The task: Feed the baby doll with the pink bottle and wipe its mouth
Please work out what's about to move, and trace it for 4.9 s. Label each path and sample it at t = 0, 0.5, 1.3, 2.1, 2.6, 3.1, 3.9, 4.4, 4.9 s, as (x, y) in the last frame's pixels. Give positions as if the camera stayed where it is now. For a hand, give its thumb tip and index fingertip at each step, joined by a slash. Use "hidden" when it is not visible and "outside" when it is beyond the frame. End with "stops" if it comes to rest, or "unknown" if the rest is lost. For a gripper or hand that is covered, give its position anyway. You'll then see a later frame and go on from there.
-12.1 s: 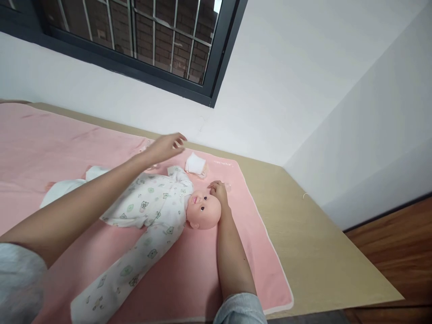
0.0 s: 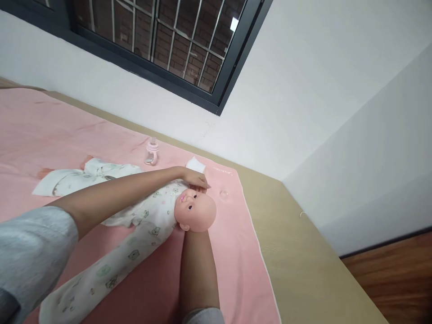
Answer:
baby doll in white pajamas: (146, 208) (147, 208) (149, 208) (143, 182) stops
white tissue: (196, 166) (196, 166) (196, 166) (196, 166) (194, 166) (199, 175) (180, 179) (181, 175) (185, 176)

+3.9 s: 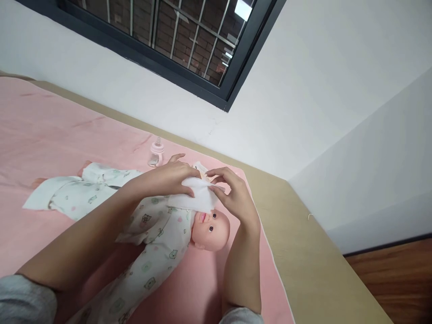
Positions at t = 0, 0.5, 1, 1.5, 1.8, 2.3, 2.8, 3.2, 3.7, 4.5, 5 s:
white tissue: (194, 194) (197, 190) (205, 196) (192, 232) (193, 231) (195, 218) (199, 213) (200, 207) (201, 218) (201, 211) (197, 209)
left hand: (196, 193)/(197, 187) (201, 188)/(196, 188) (212, 188)/(209, 191) (199, 217)/(184, 219) (197, 216)/(189, 222) (192, 208)/(192, 216) (196, 201)/(197, 210) (195, 199)/(197, 207) (191, 210)/(200, 222) (192, 202)/(199, 211) (185, 200)/(196, 211)
right hand: (210, 185)/(206, 175) (211, 186)/(212, 168) (206, 178)/(209, 161) (216, 182)/(214, 176) (213, 189)/(212, 186) stops

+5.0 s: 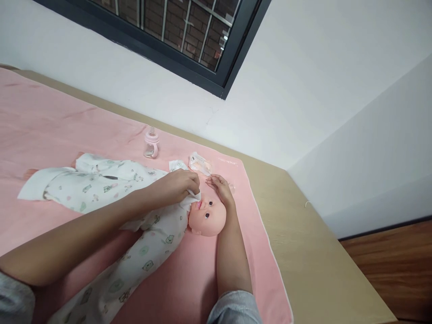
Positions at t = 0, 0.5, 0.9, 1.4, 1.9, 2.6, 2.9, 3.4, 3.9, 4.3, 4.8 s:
white tissue: (193, 196) (193, 206) (192, 202) (195, 197) (195, 198) (198, 202) (199, 199) (196, 191) (187, 168) (188, 172) (186, 173)
left hand: (180, 188)/(192, 198) (181, 195)/(191, 209) (182, 191)/(193, 202) (188, 187)/(196, 198) (188, 189)/(198, 199) (188, 195)/(199, 207) (189, 192)/(200, 203) (190, 186)/(197, 193) (179, 169)/(183, 173) (173, 168)/(181, 174) (156, 145)/(168, 137)
right hand: (212, 178)/(212, 175) (212, 178)/(211, 175) (212, 177)/(212, 175) (212, 178)/(212, 175) (212, 177)/(212, 175) (212, 178)/(211, 175) (212, 178)/(211, 175) (212, 178)/(212, 175) (198, 175)/(198, 158) (178, 174)/(187, 169) (193, 169)/(199, 156)

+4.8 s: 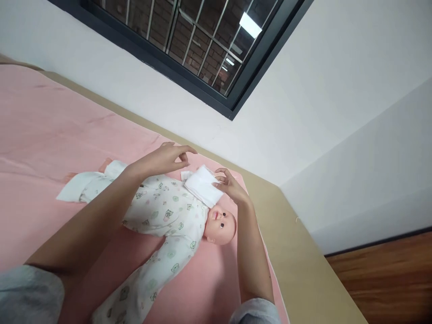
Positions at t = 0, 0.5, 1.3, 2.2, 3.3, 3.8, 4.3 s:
white tissue: (204, 186) (218, 183) (211, 175) stops
left hand: (188, 162)/(195, 155) (176, 149)/(179, 151) (169, 148)/(171, 150) (157, 168)/(165, 162) (160, 168)/(161, 167) (174, 155)/(166, 133) unknown
right hand: (214, 184)/(217, 173) (222, 178)/(220, 176) (222, 173)/(220, 170) (225, 190)/(224, 187) (240, 197)/(240, 192) (231, 198)/(242, 192) (229, 200)/(242, 193)

